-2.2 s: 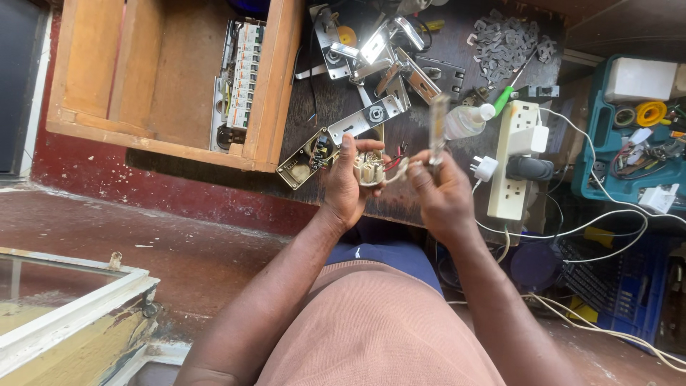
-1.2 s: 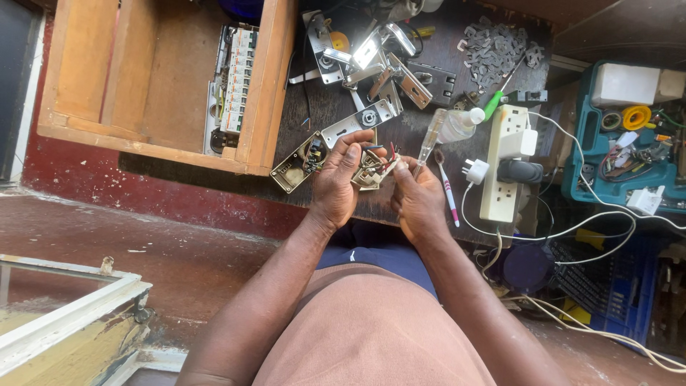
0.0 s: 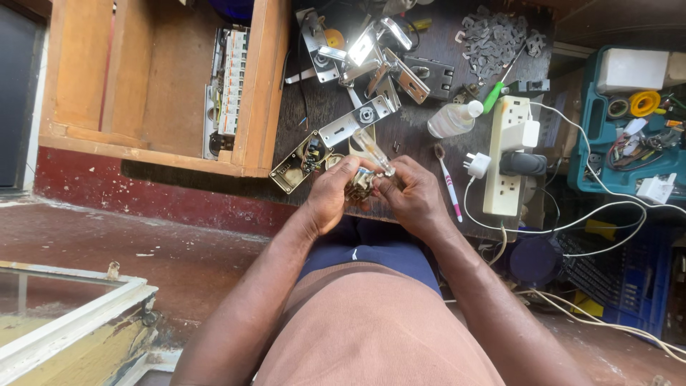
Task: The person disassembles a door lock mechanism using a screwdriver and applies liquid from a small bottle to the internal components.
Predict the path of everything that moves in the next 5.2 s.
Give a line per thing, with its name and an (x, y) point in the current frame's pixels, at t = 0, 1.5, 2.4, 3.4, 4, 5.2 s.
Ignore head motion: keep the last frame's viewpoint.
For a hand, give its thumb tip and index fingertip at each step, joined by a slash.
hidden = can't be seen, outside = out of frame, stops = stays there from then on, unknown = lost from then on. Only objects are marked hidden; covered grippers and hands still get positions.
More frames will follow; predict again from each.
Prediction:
cream round mechanism with red and blue wires: (360, 183) (363, 169) (360, 173) (362, 177) (361, 179) (358, 185)
clear-handled tester screwdriver: (382, 163) (378, 157) (364, 167) (436, 144) (386, 152) (416, 144)
small whitish cleaning rag scrap: hidden hidden hidden (399, 159) (362, 165) (389, 155)
left hand: (351, 158)/(374, 170) (345, 146)/(368, 164) (342, 151)/(355, 146) (358, 170)/(372, 157) (351, 157)/(368, 165) (345, 161)/(369, 169)
right hand: (374, 182)/(375, 178) (371, 173)/(374, 178) (363, 177)/(368, 178) (412, 163)/(405, 148) (368, 170)/(369, 168) (399, 164)/(396, 160)

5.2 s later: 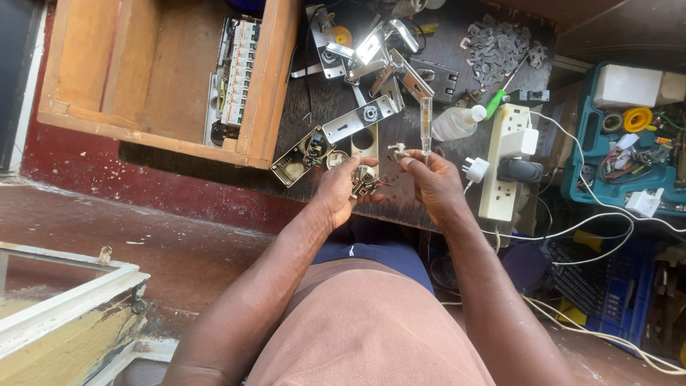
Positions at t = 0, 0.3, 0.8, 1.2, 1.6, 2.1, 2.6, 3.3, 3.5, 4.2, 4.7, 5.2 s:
cream round mechanism with red and blue wires: (364, 180) (363, 180) (368, 184) (360, 184) (359, 187) (378, 172) (352, 162) (356, 161) (356, 159) (360, 163) (362, 166) (351, 154)
clear-handled tester screwdriver: (426, 143) (419, 145) (415, 147) (415, 151) (395, 164) (418, 163) (425, 155) (418, 146) (374, 151) (375, 150) (370, 154) (405, 145)
left hand: (354, 155)/(377, 165) (346, 155)/(370, 167) (355, 151)/(374, 173) (342, 141)/(368, 174) (352, 142)/(363, 170) (369, 163)/(378, 148) (326, 143)/(359, 164) (329, 139)/(364, 155) (332, 138)/(363, 161) (337, 141)/(363, 165) (341, 145)/(365, 167) (318, 134)/(361, 148)
right hand: (408, 162)/(404, 158) (406, 163)/(399, 163) (404, 162)/(406, 163) (404, 163)/(410, 163) (378, 183)/(380, 177) (392, 179)/(392, 179) (412, 170)/(416, 163) (391, 162)/(390, 158) (361, 171)/(367, 146) (366, 164)/(366, 163) (364, 163)/(368, 159) (390, 158)/(380, 153)

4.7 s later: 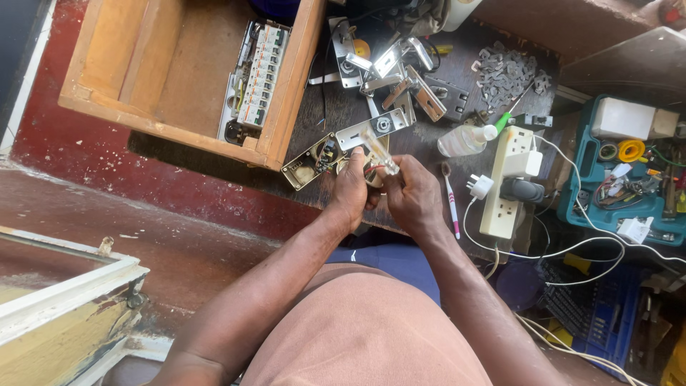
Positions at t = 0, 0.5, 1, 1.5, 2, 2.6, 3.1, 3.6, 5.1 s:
cream round mechanism with red and blue wires: (374, 173) (365, 160) (371, 159) (376, 162) (377, 158) (385, 163) (383, 159) (376, 149) (380, 159)
clear-handled tester screwdriver: (386, 161) (420, 154) (427, 144) (396, 184) (404, 173) (439, 169) (434, 171) (440, 167) (452, 159)
small whitish cleaning rag scrap: hidden (402, 167) (399, 158) hidden hidden (403, 175) (401, 174) (410, 168) (424, 168)
left hand: (355, 150)/(377, 173) (334, 138)/(374, 155) (348, 135)/(377, 152) (351, 138)/(382, 154) (353, 134)/(384, 154) (363, 138)/(390, 150) (360, 127)/(389, 145) (339, 119)/(386, 140) (360, 134)/(379, 144)
right hand: (380, 169)/(383, 166) (405, 166)/(395, 161) (405, 159)/(400, 149) (376, 195)/(380, 176) (390, 168)/(389, 168) (407, 183)/(408, 170) (403, 184)/(405, 167) (409, 180)/(409, 170) (431, 164)/(431, 166)

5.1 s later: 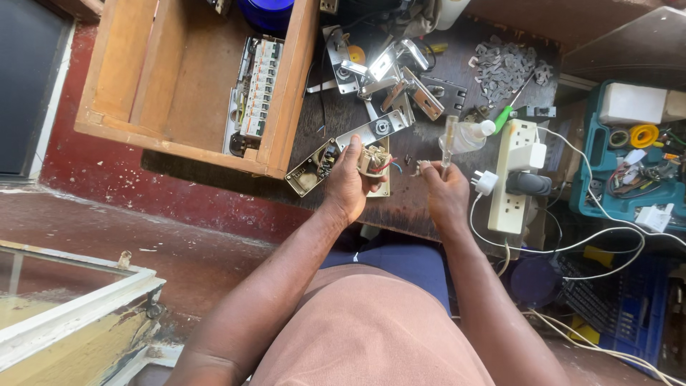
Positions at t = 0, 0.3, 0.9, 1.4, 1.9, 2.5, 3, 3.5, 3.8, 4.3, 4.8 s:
cream round mechanism with red and blue wires: (374, 161) (373, 160) (374, 159) (378, 157) (376, 165) (383, 174) (382, 174) (385, 171) (387, 172) stops
clear-handled tester screwdriver: (447, 157) (424, 169) (417, 175) (440, 172) (404, 156) (477, 130) (433, 180) (405, 187) (415, 178) (482, 162) (470, 155)
small whitish cleaning rag scrap: (420, 167) (416, 169) (408, 173) (399, 177) (389, 157) (424, 154) (404, 176) (404, 173) (404, 171) (405, 168) hidden
left hand: (353, 138)/(373, 147) (353, 142)/(375, 139) (382, 173)/(378, 132) (372, 158)/(377, 132) (363, 145)/(385, 152) (368, 143)/(397, 158) (372, 151)/(395, 142) (379, 150)/(401, 139) (381, 152)/(402, 140) (384, 173)/(396, 151) (390, 170)/(396, 150)
right hand: (426, 163)/(427, 165) (402, 183)/(403, 166) (394, 192)/(396, 186) (405, 185)/(404, 176) (382, 164)/(387, 163) (437, 147)/(431, 148) (410, 181)/(413, 184) (398, 185)/(406, 171) (402, 181)/(402, 173) (456, 170)/(441, 168) (445, 151)/(432, 152)

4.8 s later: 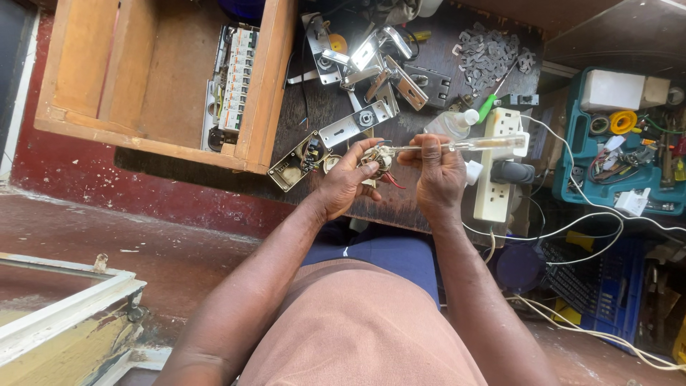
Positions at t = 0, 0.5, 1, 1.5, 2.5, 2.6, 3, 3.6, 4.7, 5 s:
clear-handled tester screwdriver: (456, 146) (440, 144) (432, 141) (428, 136) (440, 148) (446, 150) (437, 144) (433, 150) (445, 144) (432, 137)
left hand: (376, 163)/(381, 142) (371, 162)/(381, 144) (366, 167)/(378, 146) (362, 163)/(375, 143) (366, 166)/(379, 148) (366, 169)/(381, 151) (366, 166)/(378, 149) (365, 163)/(375, 145) stops
right hand: (430, 142)/(417, 144) (411, 145)/(401, 147) (403, 141)/(397, 145) (405, 137)/(393, 142) (413, 146)/(403, 148) (419, 145)/(407, 147) (409, 144)/(402, 147) (405, 144)/(391, 150) (416, 139)/(398, 148) (399, 141)/(387, 150)

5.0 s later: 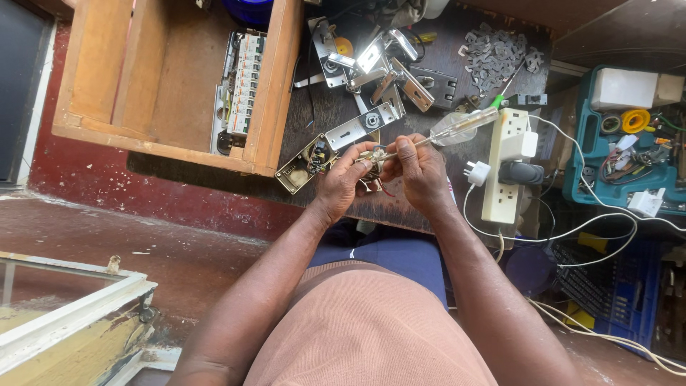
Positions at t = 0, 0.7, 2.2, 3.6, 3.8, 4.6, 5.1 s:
clear-handled tester screwdriver: (436, 136) (430, 137) (390, 134) (405, 146) (384, 154) (429, 160) (421, 157)
left hand: (368, 160)/(378, 146) (362, 163)/(376, 146) (361, 164)/(367, 142) (352, 157)/(368, 144) (356, 152)/(369, 146) (346, 136)/(364, 137) (351, 145)/(363, 143)
right hand: (403, 140)/(391, 150) (394, 139)/(388, 151) (369, 158)/(371, 163) (381, 169)/(383, 164) (379, 172)/(378, 167) (395, 158)/(390, 155) (383, 156)/(380, 163)

